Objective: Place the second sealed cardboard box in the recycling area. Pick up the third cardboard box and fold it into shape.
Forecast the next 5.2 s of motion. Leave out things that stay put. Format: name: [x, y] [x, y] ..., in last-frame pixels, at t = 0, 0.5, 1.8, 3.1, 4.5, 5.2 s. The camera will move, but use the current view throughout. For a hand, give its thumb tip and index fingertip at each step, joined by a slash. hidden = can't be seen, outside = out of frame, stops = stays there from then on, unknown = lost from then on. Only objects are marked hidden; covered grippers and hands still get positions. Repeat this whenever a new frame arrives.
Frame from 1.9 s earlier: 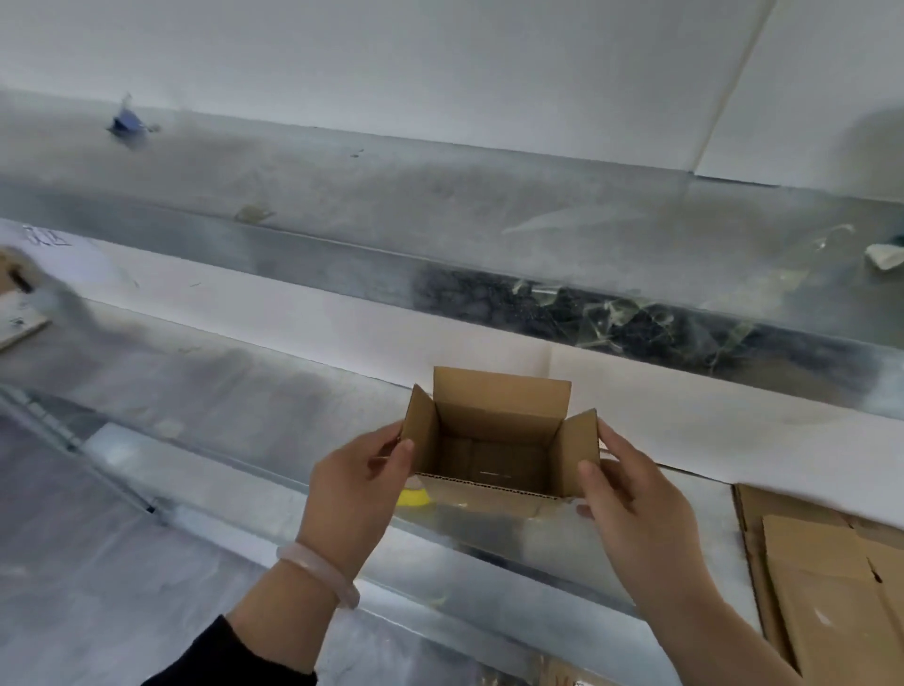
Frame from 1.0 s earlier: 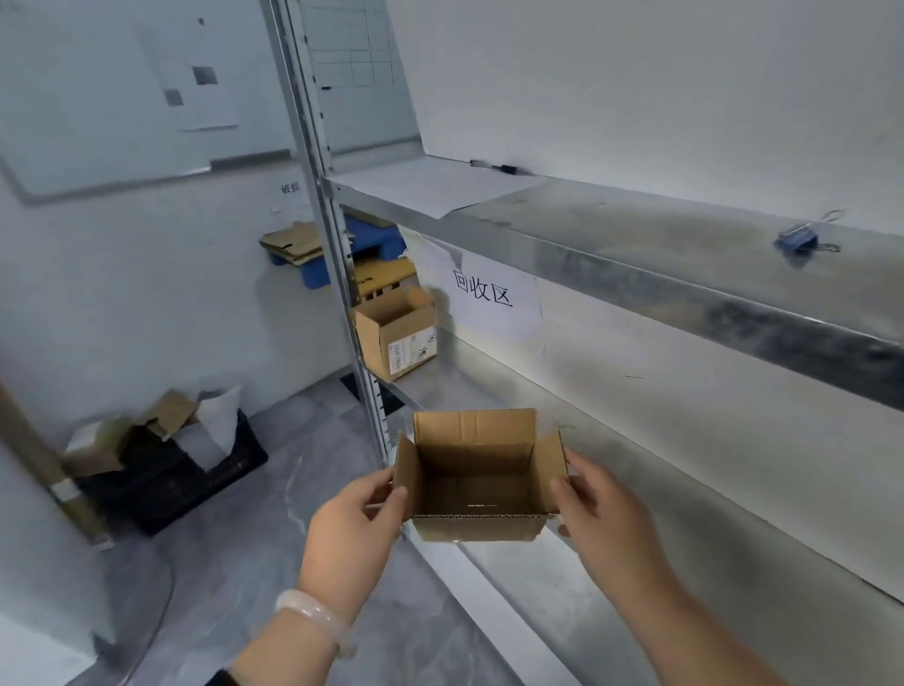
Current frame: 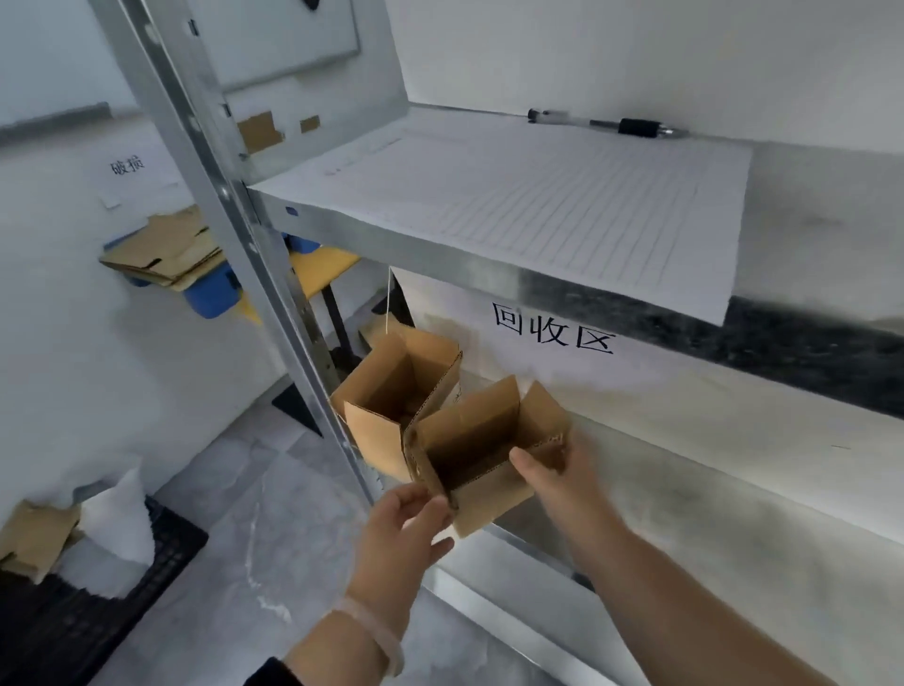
left hand: [441, 492]/[434, 487] [403, 482]/[413, 470] unknown
right hand: [506, 448]/[551, 424] [529, 428]/[557, 441] unknown

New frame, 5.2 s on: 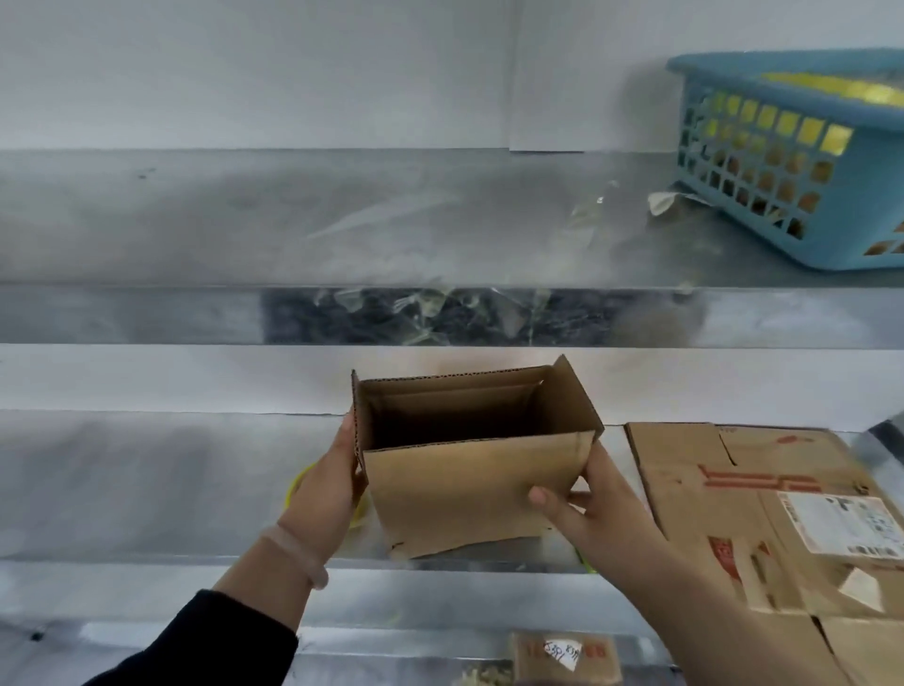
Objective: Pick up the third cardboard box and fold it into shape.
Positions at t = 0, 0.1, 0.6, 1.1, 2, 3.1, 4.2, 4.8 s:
plain brown cardboard box: [473, 460] [471, 457] [458, 445] [463, 454] [463, 451] [459, 472] [449, 475] [444, 503]
left hand: [362, 413]/[379, 411] [364, 400]/[388, 397] [365, 380]/[362, 354] [354, 390]/[394, 370] [377, 401]/[388, 352] [402, 443]/[419, 410] [386, 455]/[398, 414] [393, 481]/[407, 443]
right hand: [529, 492]/[549, 424] [526, 488]/[552, 409] [595, 388]/[560, 366] [548, 387]/[544, 377] [542, 396]/[550, 358] [512, 456]/[516, 402] [489, 460]/[500, 402] [493, 501]/[505, 447]

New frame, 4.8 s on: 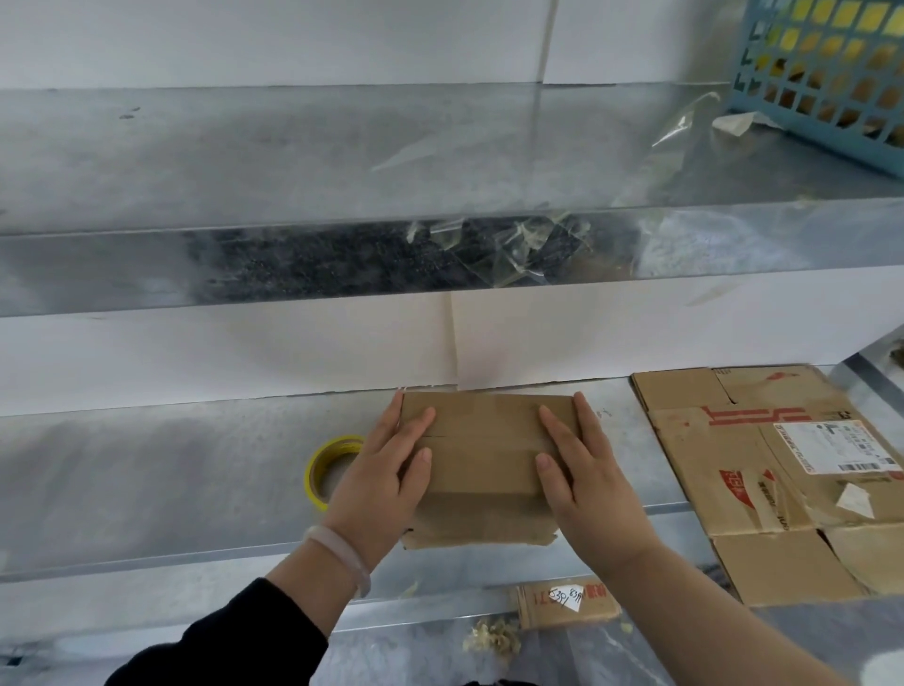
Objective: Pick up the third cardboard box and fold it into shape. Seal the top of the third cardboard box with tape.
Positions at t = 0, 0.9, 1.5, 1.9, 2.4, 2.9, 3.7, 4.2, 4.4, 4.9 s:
yellow tape roll: [336, 472] [344, 474] [449, 371] [522, 379] [570, 384] [588, 388] [585, 391] [538, 387] [513, 382] [547, 384]
left hand: [427, 448]/[437, 409] [373, 489]/[361, 449] [422, 357]/[435, 358] [487, 346]/[509, 349] [551, 357]/[547, 368] [575, 370]/[571, 374] [576, 370]/[554, 372] [527, 366]/[511, 377] [515, 373]/[499, 369] [553, 388]/[520, 385]
right hand: [538, 456]/[536, 403] [491, 456]/[487, 390] [493, 457]/[494, 386] [503, 458]/[518, 382] [578, 377]/[566, 397] [613, 371]/[603, 390] [574, 375]/[565, 397] [577, 379]/[575, 390] [581, 378]/[577, 388] [614, 393]/[617, 397]

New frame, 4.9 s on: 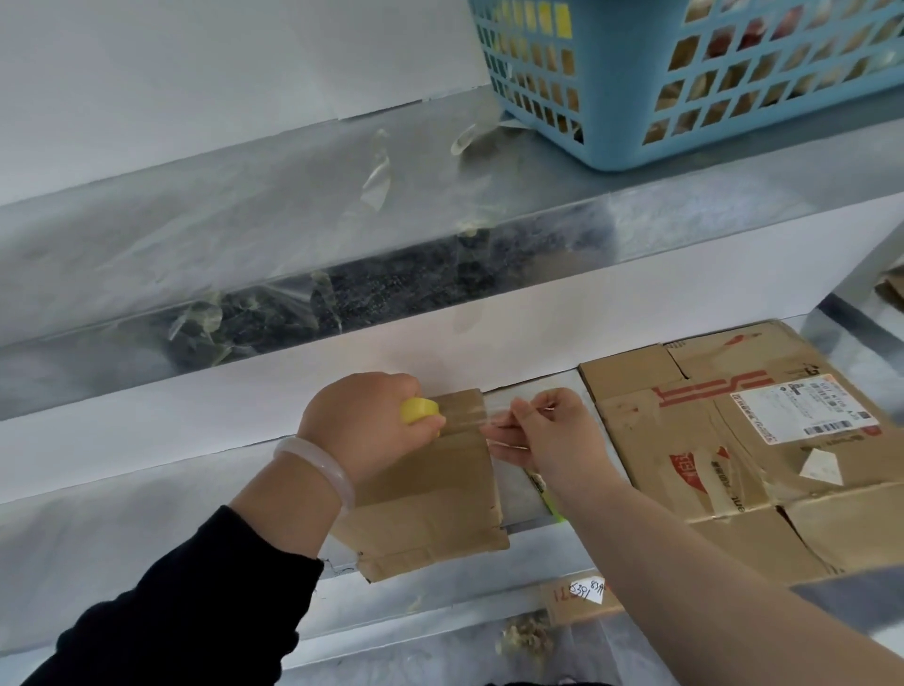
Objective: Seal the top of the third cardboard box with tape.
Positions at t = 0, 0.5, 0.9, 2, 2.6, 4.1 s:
plain brown cardboard box: [424, 488] [424, 488] [424, 488] [423, 481] [401, 485] [386, 483]
yellow tape roll: [415, 412] [432, 409] [434, 406] [434, 402] [394, 412] [295, 438]
left hand: [439, 410]/[411, 411] [455, 408]/[420, 413] [452, 407]/[421, 413] [451, 400]/[431, 417] [413, 407]/[401, 399] [305, 419]/[311, 421]
right hand: [520, 399]/[524, 403] [506, 431]/[513, 439] [482, 441]/[494, 451] [419, 483]/[453, 354] [421, 487]/[432, 392] [423, 463]/[417, 410]

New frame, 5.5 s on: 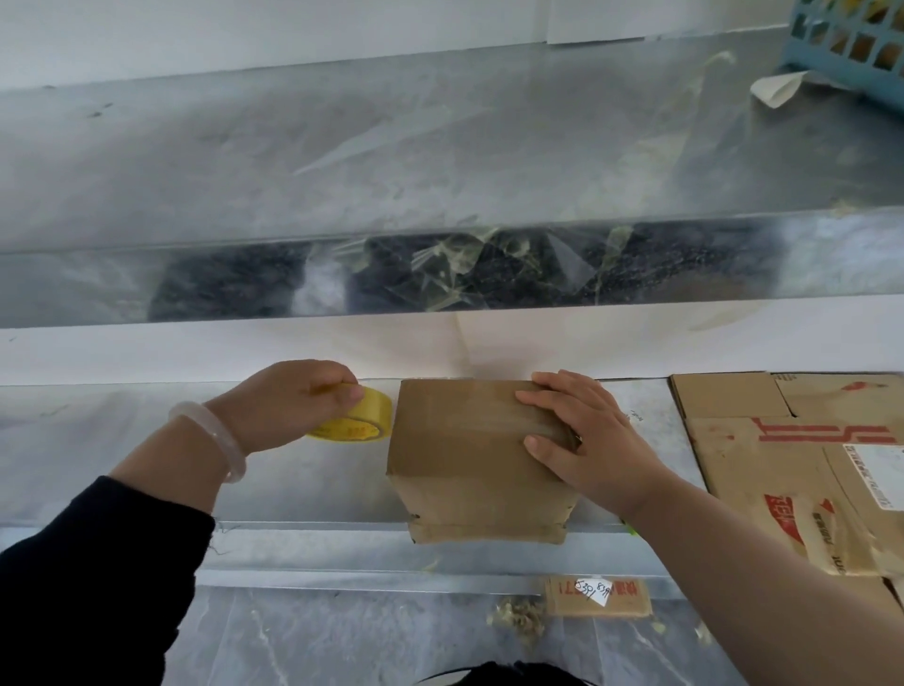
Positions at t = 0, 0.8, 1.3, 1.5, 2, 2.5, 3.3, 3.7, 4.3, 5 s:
plain brown cardboard box: [480, 457] [470, 449] [467, 448] [460, 450] [447, 458] [447, 472] [433, 476] [440, 484] [456, 491] [456, 491]
yellow tape roll: [353, 414] [366, 441] [375, 445] [376, 446] [376, 450] [364, 451] [356, 461] [385, 470] [383, 480] [394, 490]
green utility knife: [568, 491] [568, 491] [568, 491] [568, 491] [568, 491] [568, 491] [568, 491] [568, 491] [544, 472] [521, 455]
left hand: [360, 387]/[358, 406] [382, 423]/[365, 436] [391, 426]/[379, 440] [389, 425]/[375, 444] [392, 428]/[371, 450] [363, 441]/[374, 433] [378, 468]/[376, 441] [403, 456]/[403, 454] [397, 456]/[401, 457] [409, 464]/[413, 465]
right hand: [526, 438]/[518, 390] [533, 418]/[518, 388] [489, 431]/[517, 369] [458, 448]/[470, 377] [399, 480]/[423, 402] [426, 484]/[439, 418] [426, 487]/[435, 417] [446, 485]/[449, 418] [616, 481]/[619, 478] [533, 473]/[538, 442]

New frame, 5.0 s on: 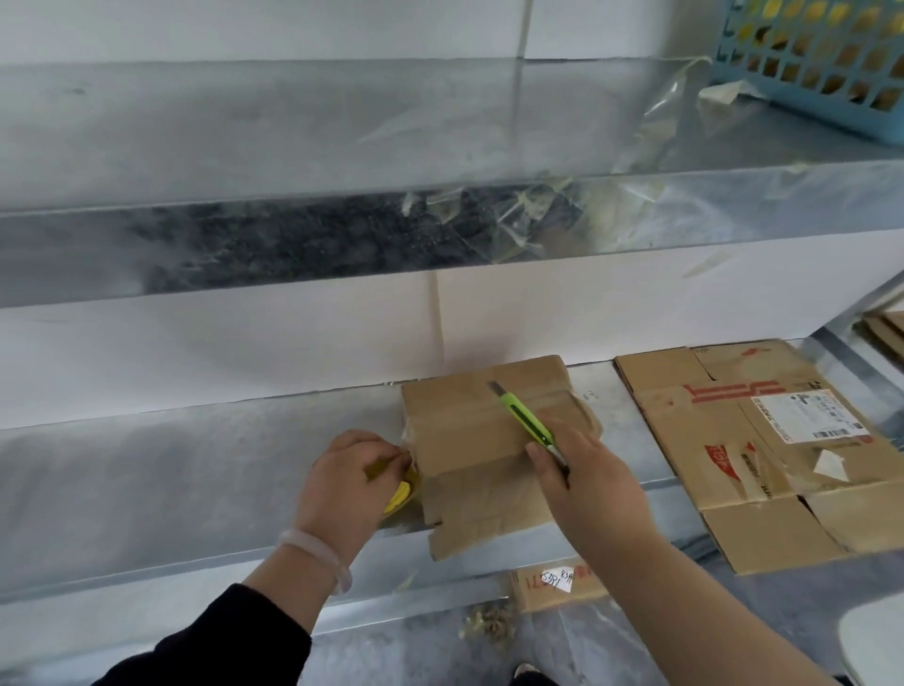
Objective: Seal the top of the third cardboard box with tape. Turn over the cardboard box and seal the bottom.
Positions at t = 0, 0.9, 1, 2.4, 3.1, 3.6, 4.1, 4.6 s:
plain brown cardboard box: [492, 450] [492, 450] [492, 450] [492, 450] [492, 450] [492, 450] [492, 450] [520, 433]
yellow tape roll: [393, 487] [398, 488] [399, 487] [406, 459] [406, 457] [382, 443] [344, 448] [305, 454]
green utility knife: [528, 421] [422, 438] [374, 458] [416, 434] [416, 433] [424, 431] [660, 379] [602, 380]
left hand: [404, 459]/[408, 459] [408, 453]/[406, 457] [407, 450]/[406, 460] [419, 429]/[415, 433] [416, 431]/[415, 436] [390, 424]/[388, 429] [380, 433]/[378, 441] [348, 476]/[352, 465]
right hand: [532, 443]/[529, 417] [460, 497]/[443, 415] [422, 525]/[394, 454] [458, 505]/[436, 415] [453, 500]/[431, 415] [474, 500]/[436, 415] [645, 422]/[680, 360] [587, 393]/[583, 425]

